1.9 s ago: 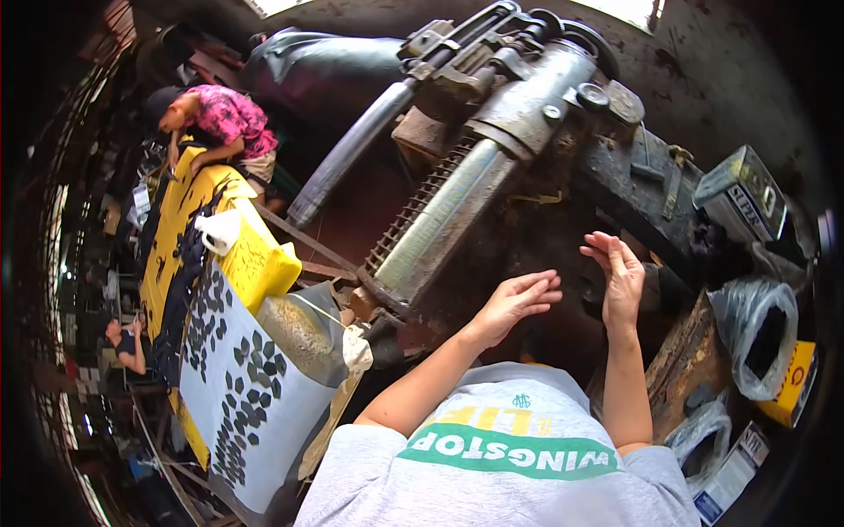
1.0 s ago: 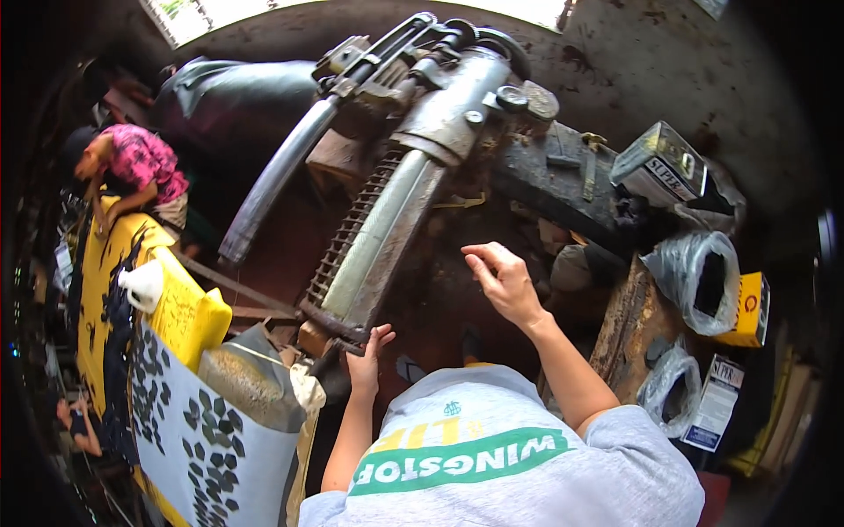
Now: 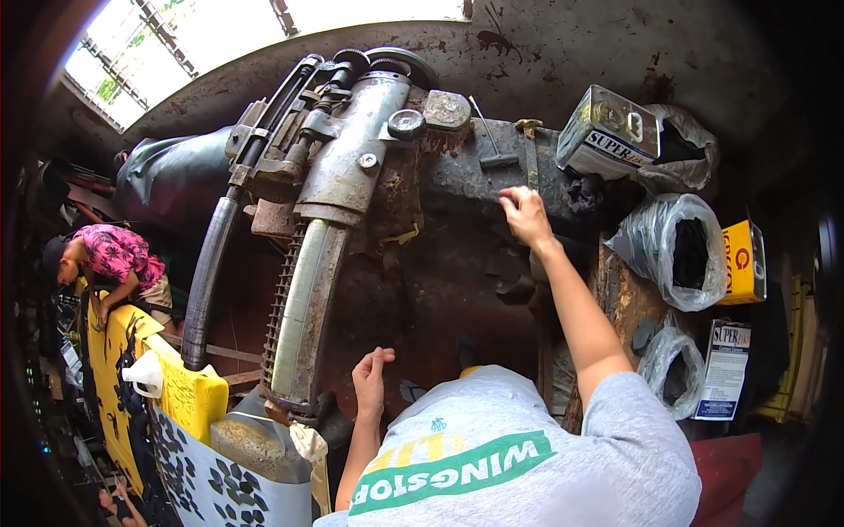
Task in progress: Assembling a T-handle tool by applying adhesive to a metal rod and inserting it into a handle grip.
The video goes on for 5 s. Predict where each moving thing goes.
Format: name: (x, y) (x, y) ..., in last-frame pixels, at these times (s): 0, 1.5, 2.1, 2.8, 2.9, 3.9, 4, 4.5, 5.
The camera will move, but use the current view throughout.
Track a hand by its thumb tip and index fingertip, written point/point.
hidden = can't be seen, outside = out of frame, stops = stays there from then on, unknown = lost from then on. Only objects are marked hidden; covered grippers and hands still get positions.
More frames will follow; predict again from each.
T-handle metal rod tool with glue-coated tip: (492, 140) (539, 189) (513, 264) (455, 265) (457, 267) (508, 255) (515, 252) (528, 245) (530, 247)
left hand: (380, 349)/(391, 356) (439, 323)/(441, 325) (434, 335)/(455, 327) (459, 290)/(501, 254) (459, 294)/(502, 256) (486, 290)/(534, 262) (495, 293)/(539, 262) (502, 284)/(528, 266) (482, 286)/(510, 263)
right hand: (503, 199)/(503, 194) (549, 205)/(544, 207) (527, 284)/(512, 289) (449, 307)/(434, 307) (447, 305)/(433, 306) (495, 287)/(486, 298) (499, 286)/(491, 296) (508, 275)/(492, 286) (501, 287)/(497, 287)

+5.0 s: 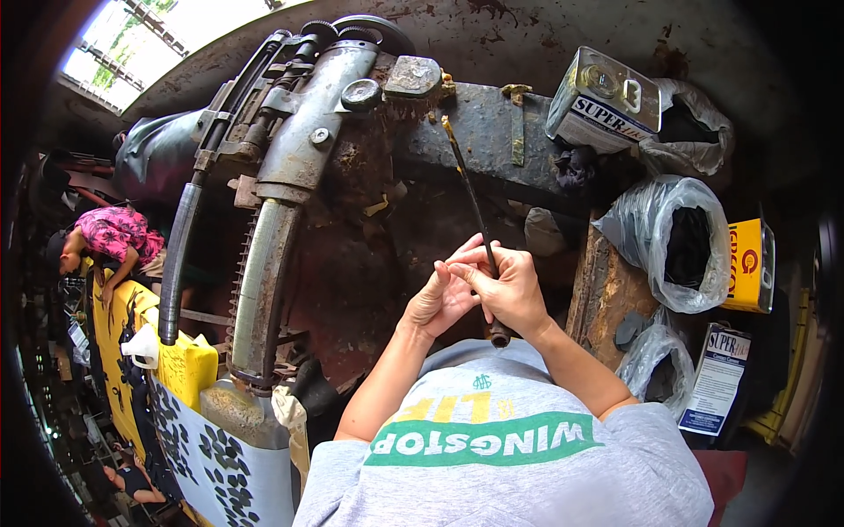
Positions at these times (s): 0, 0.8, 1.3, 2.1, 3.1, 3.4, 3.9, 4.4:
T-handle metal rod tool with glue-coated tip: (483, 227) (457, 231) (459, 231) (473, 229) (458, 229) (464, 229) (477, 226) (487, 219)
left hand: (437, 265)/(482, 239) (452, 264)/(464, 239) (453, 260)/(470, 243) (443, 256)/(476, 249) (456, 263)/(442, 229) (462, 266)/(442, 230) (435, 254)/(446, 234) (370, 253)/(439, 236)
right hand: (456, 267)/(453, 267) (466, 261)/(469, 258) (464, 262)/(471, 257) (466, 261)/(461, 258) (463, 271)/(472, 269) (467, 272)/(479, 271) (476, 264)/(483, 266) (490, 248)/(485, 251)

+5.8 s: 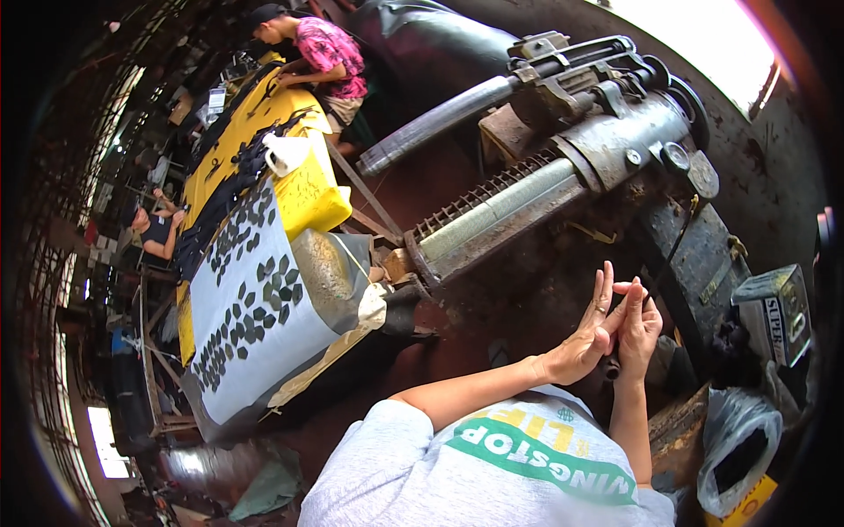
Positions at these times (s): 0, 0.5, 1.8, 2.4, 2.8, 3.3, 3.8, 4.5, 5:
T-handle metal rod tool with glue-coated tip: (658, 274) hidden (702, 307) (683, 303) (667, 307) (670, 310) (662, 308) (655, 308) (651, 310)
left hand: (600, 340)/(633, 284) (630, 377)/(658, 299) (625, 309)/(612, 334) (616, 306)/(622, 322) (611, 308)/(618, 303) (618, 316)/(627, 299) (614, 309)/(621, 290) stops
right hand: (640, 290)/(618, 290) (662, 301)/(640, 313) (696, 330)/(659, 323) (677, 322)/(657, 319) (664, 328)/(659, 334) (667, 337)/(663, 342) (661, 335)/(659, 339) (655, 336)/(654, 340) (651, 338)/(650, 341)

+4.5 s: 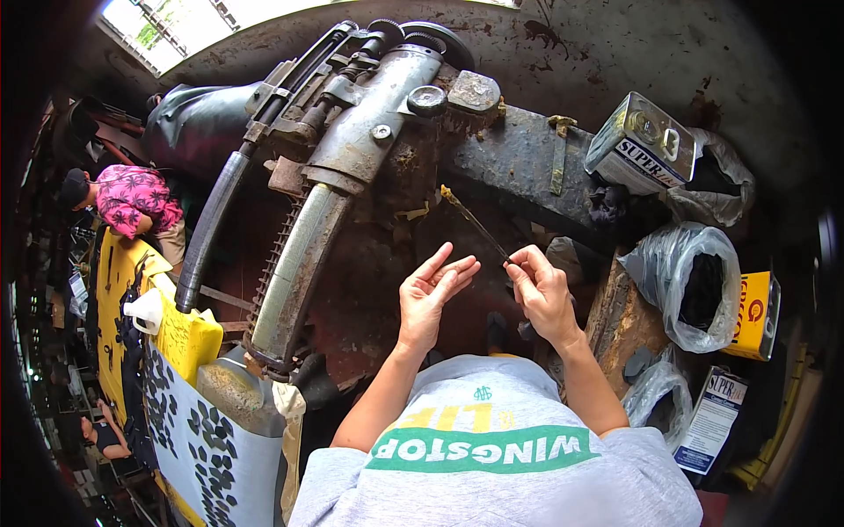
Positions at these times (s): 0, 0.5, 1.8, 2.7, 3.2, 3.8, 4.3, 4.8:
T-handle metal rod tool with glue-coated tip: (494, 244) (492, 248) (493, 248) (489, 247) (463, 251) (444, 280) (421, 310) (416, 327)
left hand: (456, 271)/(453, 245) (456, 269)/(455, 251) (465, 283)/(457, 254) (462, 279)/(465, 262) (486, 268)/(490, 266) (478, 297)/(478, 293) (461, 326)/(457, 317) (443, 344)/(438, 334)
right hand: (513, 268)/(514, 271) (511, 272)/(513, 274) (511, 274)/(514, 275) (517, 265)/(517, 266) (500, 277)/(485, 281) (500, 299)/(498, 304) (482, 323)/(480, 330) (475, 335)/(473, 343)

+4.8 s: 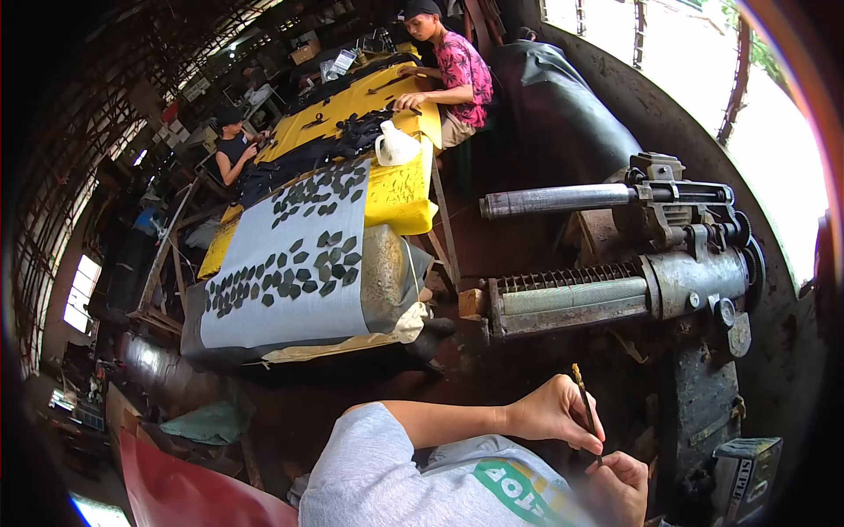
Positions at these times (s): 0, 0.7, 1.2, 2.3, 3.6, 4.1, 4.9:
T-handle metal rod tool with glue-coated tip: (591, 423) (659, 429) (649, 467) (640, 470) (630, 467) (633, 464) (638, 466)
left hand: (595, 451)/(599, 442) (591, 406)/(584, 414) (655, 457)/(646, 459) (640, 477)/(629, 472) (615, 474)/(627, 476) (618, 469)/(636, 469) (626, 472)/(624, 469)
right hand: (602, 465)/(593, 467) (670, 459)/(676, 453) (656, 474)/(666, 468) (645, 486)/(660, 469) (639, 485)/(656, 472) (644, 485)/(660, 474) (642, 481)/(656, 480)

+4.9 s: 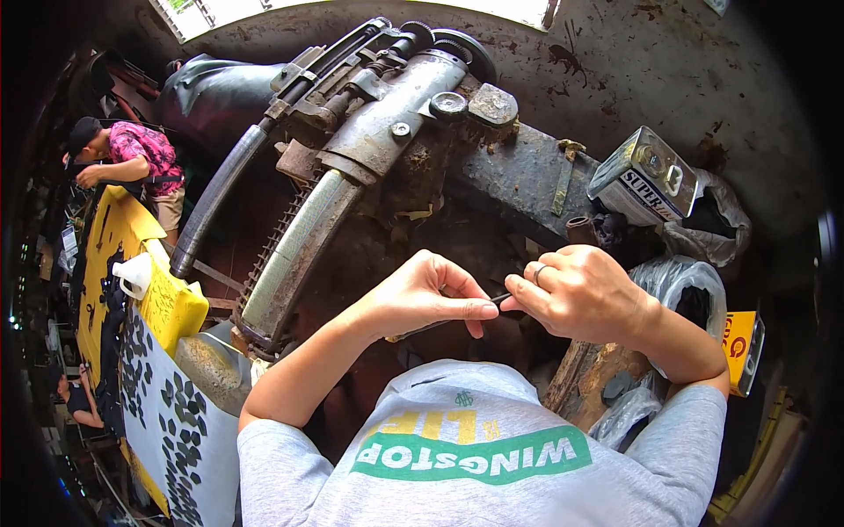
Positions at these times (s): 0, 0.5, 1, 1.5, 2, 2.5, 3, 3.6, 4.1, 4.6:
T-handle metal rod tool with glue-coated tip: (496, 300) (496, 299) (489, 310) (486, 303) (488, 299) (483, 296) (494, 292) (526, 256) (501, 242) (473, 267)
left hand: (488, 320)/(490, 314) (484, 315)/(484, 309) (488, 321)/(489, 313) (483, 322)/(486, 306) (479, 318)/(486, 300) (477, 320)/(476, 305) (446, 278)/(452, 239) (426, 286)/(408, 235) (447, 287)/(442, 256) (471, 259)/(480, 256)
right hand: (518, 306)/(531, 291) (514, 308)/(532, 296) (511, 311)/(528, 302) (513, 306)/(525, 297) (524, 303)/(522, 295) (522, 303)/(522, 295) (544, 299)/(543, 291) (563, 273)/(568, 267) (533, 280)/(534, 272) (507, 305)/(509, 298)

